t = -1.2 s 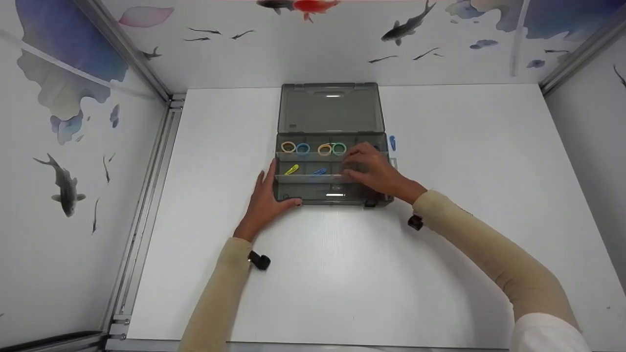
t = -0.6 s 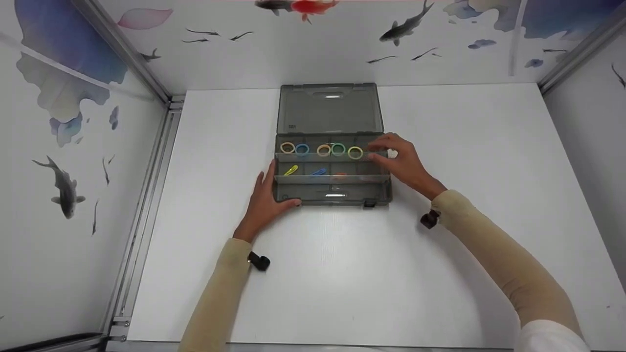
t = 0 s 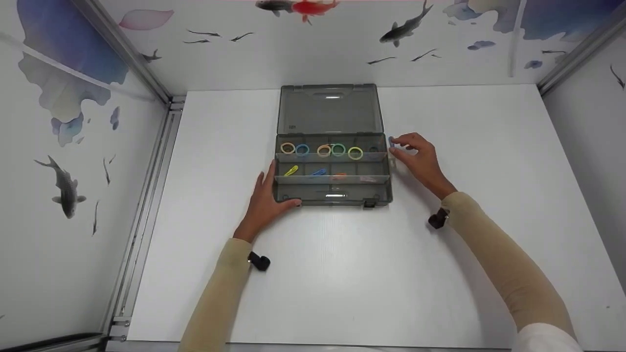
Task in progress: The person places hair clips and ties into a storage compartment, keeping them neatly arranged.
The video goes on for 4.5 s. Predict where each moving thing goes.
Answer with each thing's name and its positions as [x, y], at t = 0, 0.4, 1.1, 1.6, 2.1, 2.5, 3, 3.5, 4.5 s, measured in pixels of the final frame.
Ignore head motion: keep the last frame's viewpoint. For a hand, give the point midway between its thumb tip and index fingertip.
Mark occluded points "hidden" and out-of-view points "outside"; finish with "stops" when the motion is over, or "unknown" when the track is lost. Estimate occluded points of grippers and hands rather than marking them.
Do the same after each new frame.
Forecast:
blue hair clip: [391, 143] [391, 143] [391, 141] [391, 141] [390, 142] [390, 142] [390, 142] [397, 140] [385, 154]

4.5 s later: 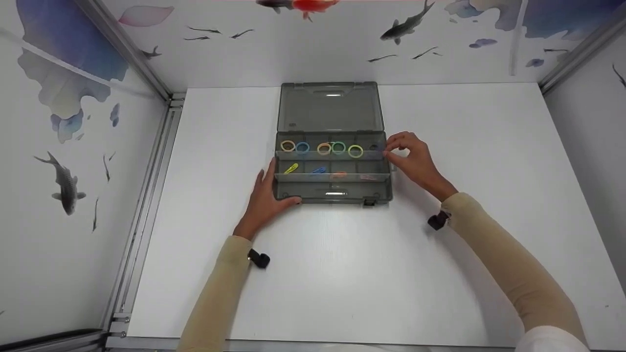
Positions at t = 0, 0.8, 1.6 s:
blue hair clip: [385, 153] [368, 158] hidden
right hand: [388, 155] [371, 161] [369, 164]

